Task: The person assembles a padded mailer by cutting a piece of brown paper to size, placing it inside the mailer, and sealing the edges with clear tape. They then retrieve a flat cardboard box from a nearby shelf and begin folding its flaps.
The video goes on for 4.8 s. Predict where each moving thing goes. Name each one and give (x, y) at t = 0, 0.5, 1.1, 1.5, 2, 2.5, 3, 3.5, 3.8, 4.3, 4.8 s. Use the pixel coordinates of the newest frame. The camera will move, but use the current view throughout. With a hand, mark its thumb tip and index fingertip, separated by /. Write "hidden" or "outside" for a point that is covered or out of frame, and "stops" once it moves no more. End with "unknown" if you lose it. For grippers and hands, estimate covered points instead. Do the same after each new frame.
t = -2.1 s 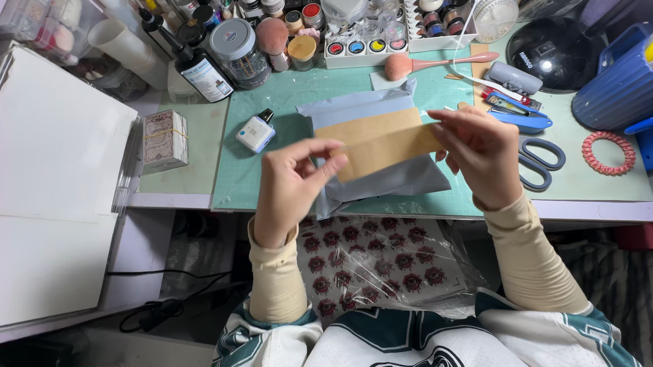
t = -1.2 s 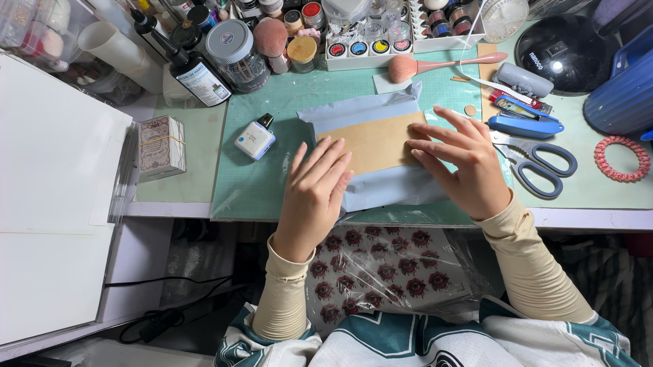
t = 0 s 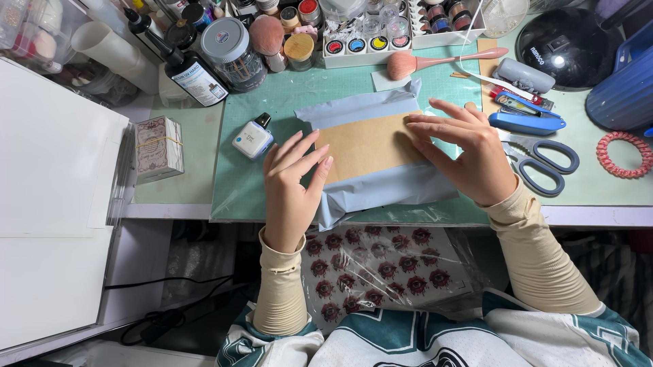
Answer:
narrow brown paper strip: (374, 156) (373, 154) (373, 158) (374, 157) (374, 156) (374, 156) (375, 156) (375, 157) (375, 157) (375, 157) (411, 154)
left hand: (329, 161)/(326, 148) (338, 162)/(344, 145) (345, 172)/(345, 147) (344, 160)/(341, 139) (337, 159)/(332, 140) (334, 158)/(332, 142) (344, 160)/(346, 144) (340, 161)/(344, 145) (340, 160)/(345, 145) (284, 153)/(280, 142) (368, 183)/(362, 148)
right hand: (419, 144)/(410, 127) (420, 149)/(404, 133) (418, 146)/(406, 128) (420, 147)/(409, 118) (421, 143)/(414, 119) (415, 146)/(408, 125) (417, 143)/(409, 124) (415, 144)/(411, 126) (415, 145)/(410, 127) (448, 133)/(452, 134) (466, 134)/(466, 140)

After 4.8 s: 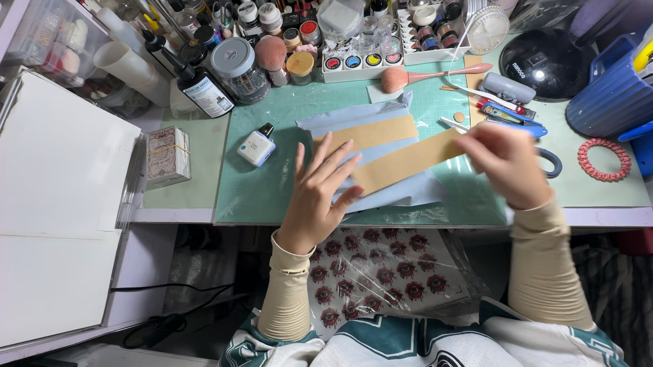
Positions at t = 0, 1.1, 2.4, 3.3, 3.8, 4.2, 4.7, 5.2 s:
narrow brown paper strip: (406, 162) hidden (448, 94) stops
narrow brown paper strip: (367, 135) (426, 122) (426, 83) (452, 87) stops
left hand: (365, 188)/(359, 155) (327, 191)/(324, 166) (338, 185)/(341, 171) outside (644, 241)/outside (633, 245)/outside (640, 247)/outside (642, 251)/outside
right hand: (458, 143)/(458, 149) (471, 114)/(481, 119) (436, 84)/(455, 57) outside outside outside outside outside

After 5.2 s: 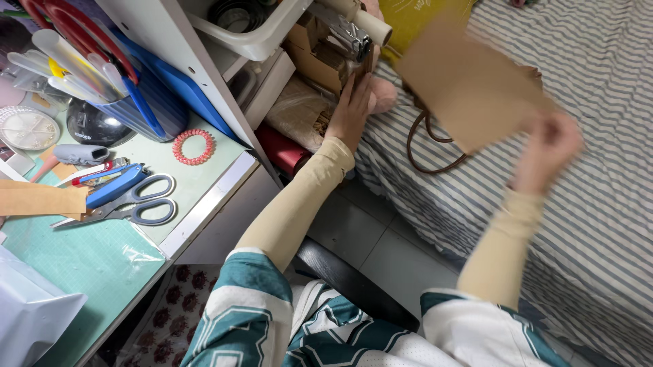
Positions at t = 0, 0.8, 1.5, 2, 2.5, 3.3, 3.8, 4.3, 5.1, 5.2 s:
large brown paper sheet: (474, 87) (130, 252) (157, 315) (27, 304) (117, 275) (135, 283) (124, 304) (123, 304) outside outside
grey-handled scissors: (129, 205) (129, 205) (129, 205) (129, 205) (129, 205) (129, 205) (129, 205) (129, 205) (129, 205) (151, 191)
left hand: (360, 129)/(371, 95) (123, 301)/(148, 287) (101, 356)/(118, 348) (21, 359)/(40, 357) (76, 334)/(79, 307) (51, 334)/(1, 337) (39, 349)/(14, 339) (14, 321)/outside outside outside
right hand: (541, 109)/(553, 106) (179, 259)/(200, 230) (155, 223)/(150, 221) (242, 166)/(227, 156) (141, 218)/(105, 199) (130, 244)/(108, 218) (133, 258)/(102, 233) (125, 261)/(92, 237) (228, 182)/(206, 161) (236, 181)/(215, 161)

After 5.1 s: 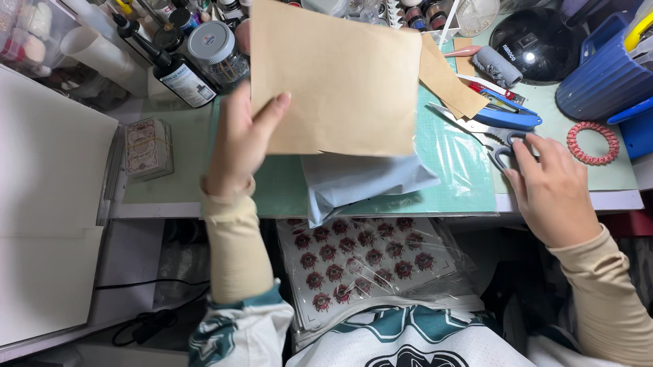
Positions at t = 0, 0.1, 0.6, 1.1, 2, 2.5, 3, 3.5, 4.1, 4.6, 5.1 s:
large brown paper sheet: (335, 84) (341, 86) (369, 67) (418, 49) (429, 59) (429, 61) (424, 56) (435, 61) (424, 61) (427, 63) (436, 69)
grey-handled scissors: (497, 140) (502, 141) (516, 150) (443, 207) (421, 195) (421, 194) (420, 189) (421, 188) (420, 185) (420, 177) (422, 171)
left hand: (286, 97)/(286, 83) (296, 115)/(293, 110) (313, 126)/(311, 120) (348, 112)/(336, 86) (354, 123)/(345, 105) (353, 123)/(344, 105) (354, 128)/(342, 106) (361, 133)/(349, 114) (359, 132)/(352, 116) (363, 133)/(354, 119) (372, 136)/(365, 124)
right hand: (509, 173)/(518, 143) (510, 176)/(518, 148) (531, 158)/(534, 143) (442, 255)/(429, 215) (419, 239)/(417, 221) (421, 240)/(417, 221) (415, 233)/(420, 224) (418, 234)/(416, 220) (416, 229)/(417, 220) (414, 223)/(414, 216) (415, 217)/(414, 211)

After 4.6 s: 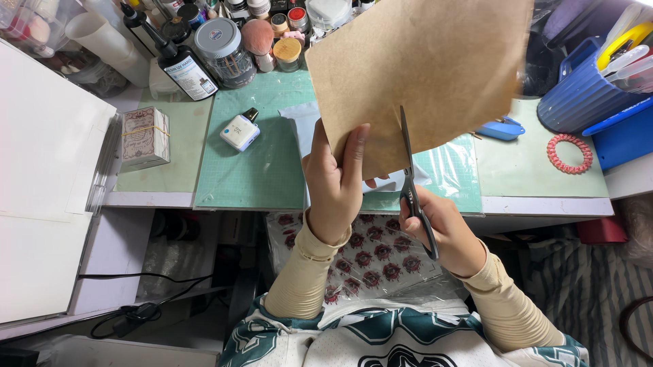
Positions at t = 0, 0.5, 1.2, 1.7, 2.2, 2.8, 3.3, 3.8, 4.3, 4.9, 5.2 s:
large brown paper sheet: (420, 73) (429, 80) (438, 82) (433, 80) (458, 90) (453, 95) (433, 94) (441, 101) (536, 156) stops
grey-handled scissors: (411, 179) (414, 174) (417, 170) (421, 165) (426, 160) (427, 152) (426, 142) (427, 129) (461, 109) (447, 120) (456, 126)
left hand: (360, 131)/(351, 118) (368, 135)/(362, 123) (375, 141)/(368, 126) (379, 143)/(375, 129) (385, 146)/(379, 128) (386, 148)/(383, 131) (387, 147)/(385, 132) (387, 139)/(389, 128) (355, 143)/(341, 121) (344, 148)/(338, 125) (342, 149)/(324, 119)
right hand: (404, 222)/(404, 218) (405, 217)/(404, 213) (406, 208)/(398, 205) (408, 203)/(390, 192) (412, 196)/(394, 184) (418, 185)/(399, 183) (422, 174)/(397, 176) (415, 158)/(403, 174) (456, 132)/(452, 134) (450, 137)/(460, 123) (413, 133)/(415, 113)

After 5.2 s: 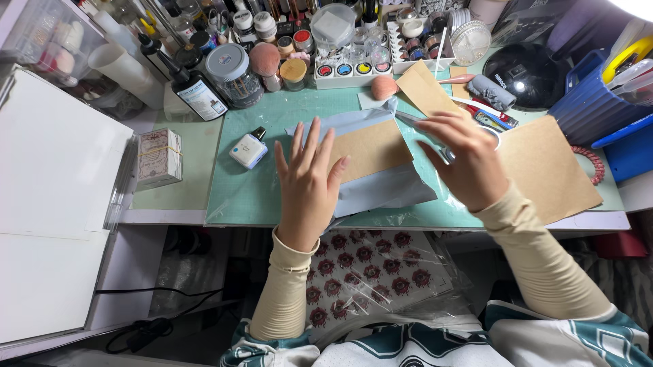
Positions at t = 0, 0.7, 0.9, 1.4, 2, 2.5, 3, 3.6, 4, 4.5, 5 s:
yellowish roll of clear tape: hidden hidden hidden hidden (369, 129) (401, 134) (394, 140) (470, 106) (447, 104) (454, 100) (448, 102)
left hand: (348, 163)/(330, 135) (327, 159)/(316, 138) (292, 134)/(275, 112) (21, 11)/(12, 8) (363, 148)/(364, 137) (358, 130)/(371, 136) (379, 144)/(376, 126) (260, 100)/(260, 102) (275, 127)/(280, 133) (286, 130)/(289, 136) (295, 127)/(287, 136)
right hand: (419, 146)/(420, 126) (397, 158)/(403, 137) (409, 151)/(417, 122) (414, 158)/(410, 141) (400, 162)/(388, 101) (392, 164)/(405, 137) (390, 170)/(397, 139) (446, 105)/(453, 98) (428, 98)/(434, 96) (425, 100)/(443, 97) (420, 107)/(429, 100)

